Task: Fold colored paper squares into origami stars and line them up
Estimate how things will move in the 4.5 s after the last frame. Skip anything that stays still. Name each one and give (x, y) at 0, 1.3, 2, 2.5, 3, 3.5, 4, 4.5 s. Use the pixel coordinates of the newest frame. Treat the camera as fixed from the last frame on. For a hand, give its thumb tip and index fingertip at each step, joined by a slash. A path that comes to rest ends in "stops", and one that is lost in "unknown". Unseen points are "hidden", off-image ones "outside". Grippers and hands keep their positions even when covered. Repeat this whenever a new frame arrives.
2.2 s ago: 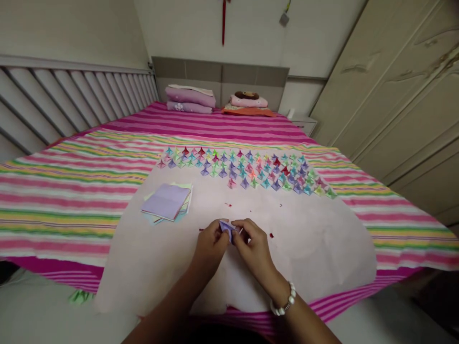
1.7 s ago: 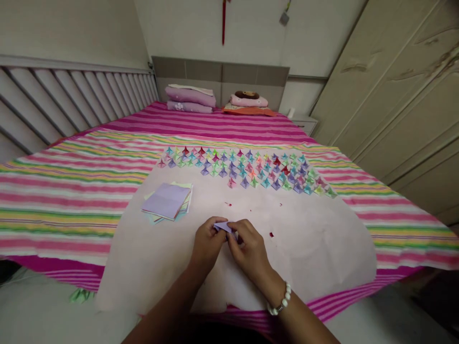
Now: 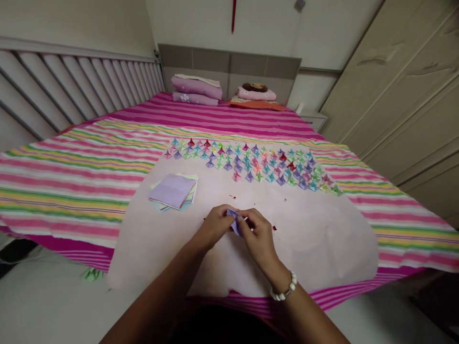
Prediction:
left hand: (237, 217)/(240, 214) (231, 218)/(235, 215) (227, 214)/(233, 211) (229, 214)/(234, 212) (229, 215)/(235, 211) (232, 212)/(233, 201) (228, 222)/(240, 212) (229, 226)/(234, 228)
right hand: (240, 216)/(233, 215) (244, 219)/(241, 217) (239, 226)/(232, 223) (238, 227)/(231, 221) (233, 230)/(228, 218) (232, 229)/(231, 212) (235, 228)/(229, 212) (240, 233)/(228, 221)

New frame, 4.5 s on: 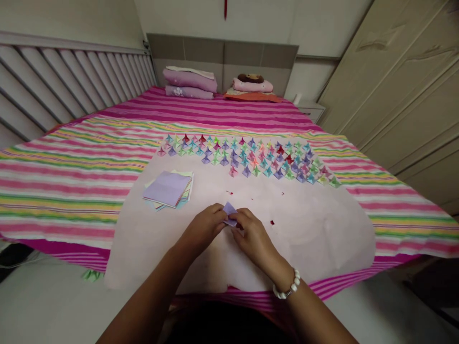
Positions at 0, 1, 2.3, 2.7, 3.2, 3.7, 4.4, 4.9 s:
purple folded origami paper: (229, 214) (232, 218) (240, 212) (241, 213) (240, 212) (242, 217) stops
left hand: (226, 223)/(231, 225) (235, 213)/(236, 217) (227, 206)/(235, 205) (238, 225)/(242, 217) (238, 224)/(233, 219) stops
right hand: (237, 229)/(225, 218) (231, 222)/(233, 211) (240, 213)/(238, 212) (240, 211)/(237, 212) (237, 219)/(238, 198) (242, 214)/(243, 208) (239, 216)/(241, 212) (240, 214)/(243, 212)

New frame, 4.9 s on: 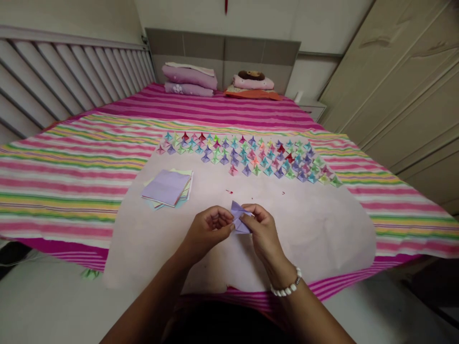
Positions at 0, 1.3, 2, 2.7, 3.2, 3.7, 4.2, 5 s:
purple folded origami paper: (240, 218) (240, 218) (239, 217) (241, 214) (236, 212) (232, 210) (231, 215) (229, 218)
left hand: (237, 226)/(232, 222) (224, 218)/(231, 210) (235, 216)/(231, 226) (229, 212)/(232, 220) (233, 217)/(230, 221) (226, 214)/(225, 205) (226, 221)/(223, 211) (222, 220)/(226, 218)
right hand: (240, 214)/(243, 212) (244, 215)/(237, 204) (247, 214)/(239, 206) (248, 212)/(242, 205) (241, 214)/(243, 199) (240, 214)/(246, 197) (236, 218)/(239, 200) (236, 224)/(234, 220)

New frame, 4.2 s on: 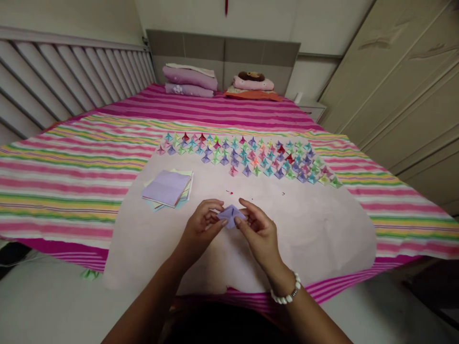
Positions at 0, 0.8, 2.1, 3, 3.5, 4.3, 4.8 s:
left hand: (226, 221)/(223, 212) (222, 220)/(226, 218) (227, 225)/(224, 226) (228, 222)/(226, 221) (228, 222)/(220, 223) (231, 223)/(234, 219) (227, 225)/(228, 217)
right hand: (236, 219)/(239, 201) (236, 225)/(234, 221) (230, 225)/(233, 226) (235, 216)/(234, 223) (234, 217)/(232, 221) (235, 219)/(230, 214) (234, 223)/(228, 220)

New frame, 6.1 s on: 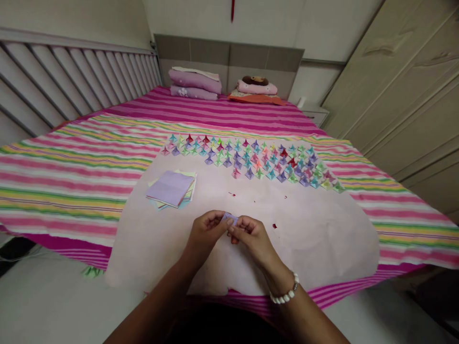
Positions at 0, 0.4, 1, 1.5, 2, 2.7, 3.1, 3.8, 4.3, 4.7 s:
left hand: (233, 219)/(231, 219) (226, 213)/(219, 230) (233, 221)/(230, 226) (232, 225)/(224, 221) (234, 231)/(229, 225) (228, 225)/(232, 226) (235, 231)/(229, 227) (229, 228)/(232, 219) (229, 226)/(232, 227) (232, 226)/(228, 229)
right hand: (227, 227)/(232, 233) (225, 231)/(229, 237) (236, 220)/(237, 229) (235, 224)/(236, 217) (232, 229)/(236, 224) (235, 228)/(237, 225) (236, 226)/(234, 223) (233, 227)/(239, 217) (232, 225)/(234, 226) (233, 226)/(237, 229)

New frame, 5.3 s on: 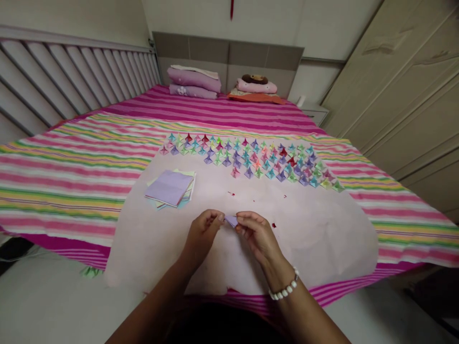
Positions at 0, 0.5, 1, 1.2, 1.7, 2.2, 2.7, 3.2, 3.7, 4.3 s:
purple folded origami paper: (232, 221) (232, 221) (232, 218) (231, 214) (231, 198) (229, 199) (228, 199) (230, 200) (228, 200) (204, 163)
left hand: (224, 216)/(225, 220) (226, 222)/(231, 220) (227, 217)/(230, 218) (227, 211)/(231, 212) (227, 197)/(231, 198) (227, 198)/(225, 198) (223, 198)/(224, 196) (223, 202)/(228, 198) (221, 203)/(227, 203) (199, 166)/(200, 166)
right hand: (237, 219)/(239, 216) (237, 218)/(237, 218) (233, 219)/(230, 213) (234, 212)/(231, 211) (237, 198)/(233, 199) (234, 200)/(231, 201) (235, 202)/(233, 203) (237, 203)/(232, 201) (237, 203)/(232, 201) (239, 198)/(237, 192)

